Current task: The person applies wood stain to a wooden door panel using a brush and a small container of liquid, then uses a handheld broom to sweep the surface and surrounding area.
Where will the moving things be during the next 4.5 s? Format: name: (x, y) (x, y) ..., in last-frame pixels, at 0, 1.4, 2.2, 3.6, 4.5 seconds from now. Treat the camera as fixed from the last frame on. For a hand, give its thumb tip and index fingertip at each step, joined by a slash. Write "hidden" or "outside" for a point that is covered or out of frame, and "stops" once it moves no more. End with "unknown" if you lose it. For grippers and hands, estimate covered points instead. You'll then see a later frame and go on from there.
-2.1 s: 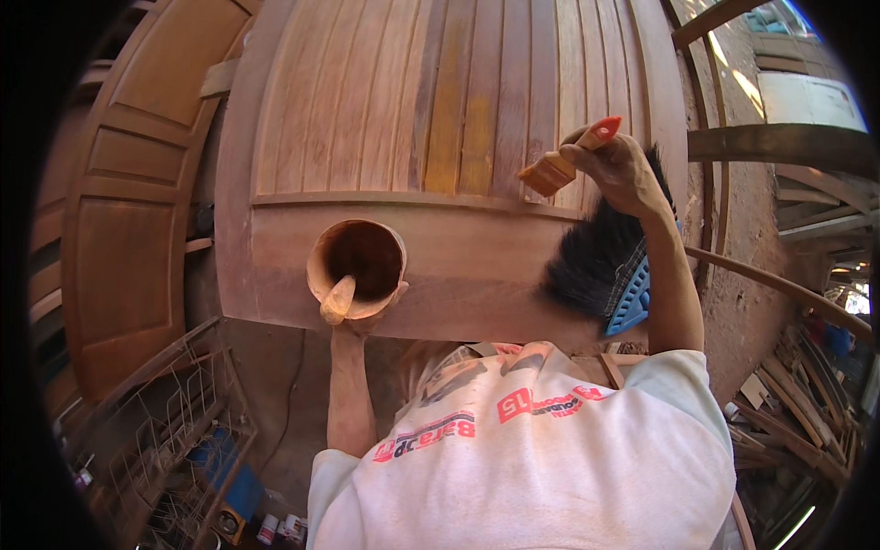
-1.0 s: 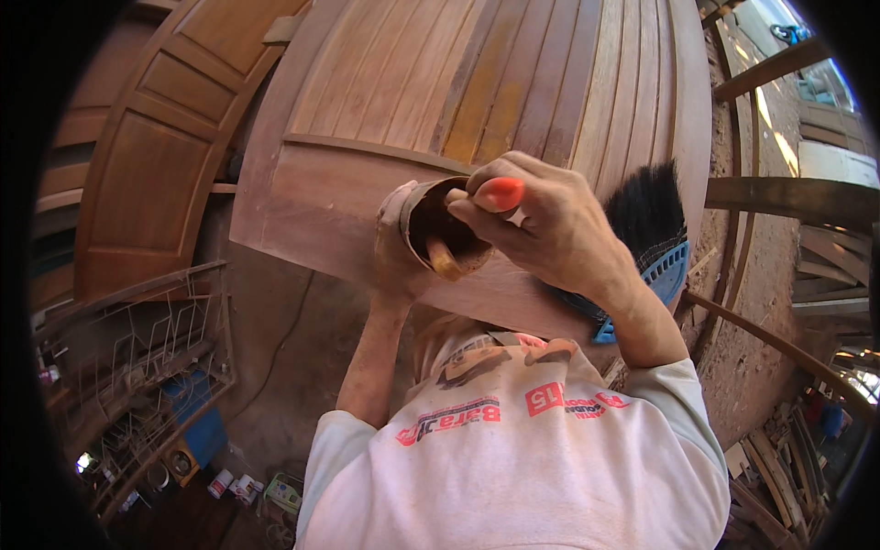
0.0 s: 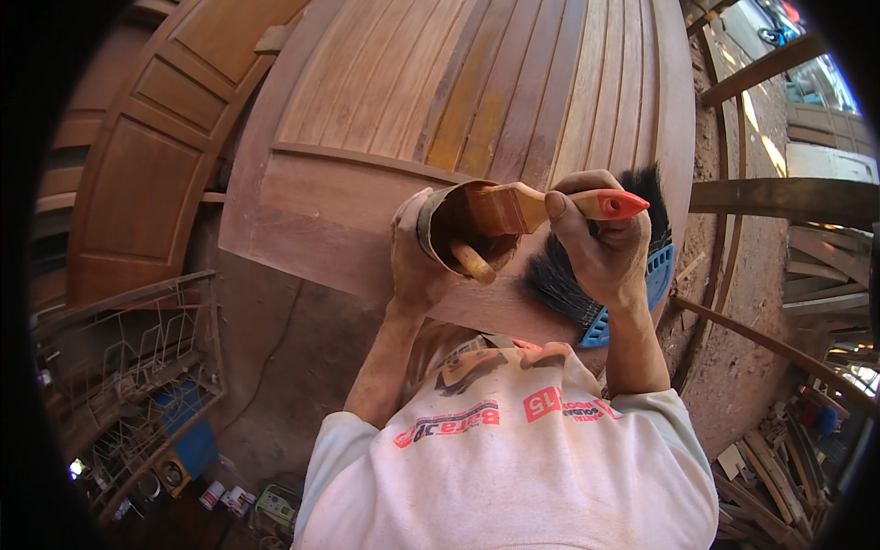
paintbrush with red-tipped handle: (547, 208) (551, 188) (545, 185) (552, 163) (565, 113)
right hand: (548, 199)/(553, 196) (575, 175)/(560, 177) (557, 175)/(548, 170) (545, 152)/(549, 153) (554, 105)/(564, 104)

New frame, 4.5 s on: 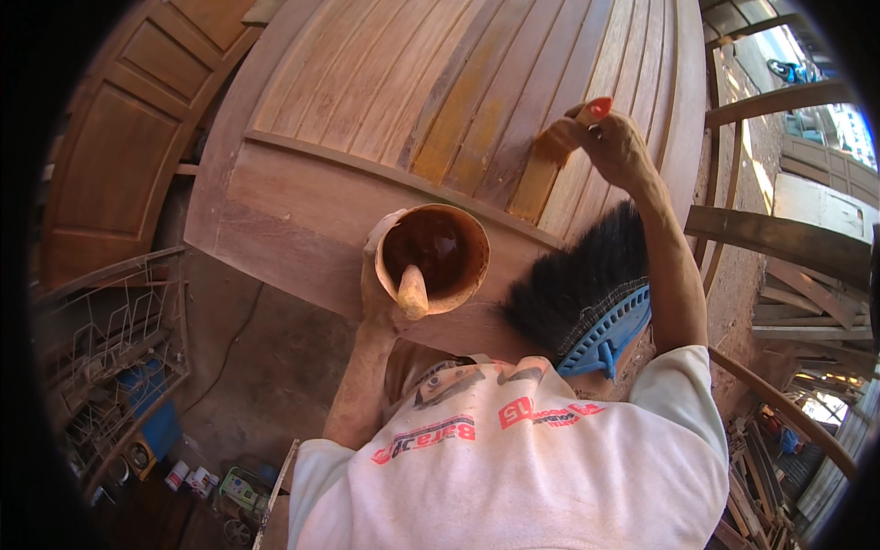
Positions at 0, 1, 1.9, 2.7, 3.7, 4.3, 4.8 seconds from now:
paintbrush with red-tipped handle: (571, 132) (595, 62) (581, 88) (565, 261) (221, 404) (187, 335) (146, 265)
stain can with stirring stick: (432, 260) (428, 267) (429, 258) (402, 248) (234, 382) (197, 326) (154, 261)
blue broom head with black bristles: (588, 300) (588, 300) (588, 300) (588, 300) (588, 300) (588, 300) (620, 281)
left hand: (422, 270)/(415, 220) (417, 274)/(393, 225) (419, 269)/(399, 215) (430, 290)/(389, 233) (281, 400)/(228, 361) (225, 340)/(204, 323) (173, 277)/(160, 263)
right hand: (561, 123)/(571, 122) (589, 50)/(598, 56) (579, 79)/(583, 80) (556, 265)/(562, 247) (262, 434)/(211, 416) (399, 194)/(426, 151) (607, 293)/(636, 306)

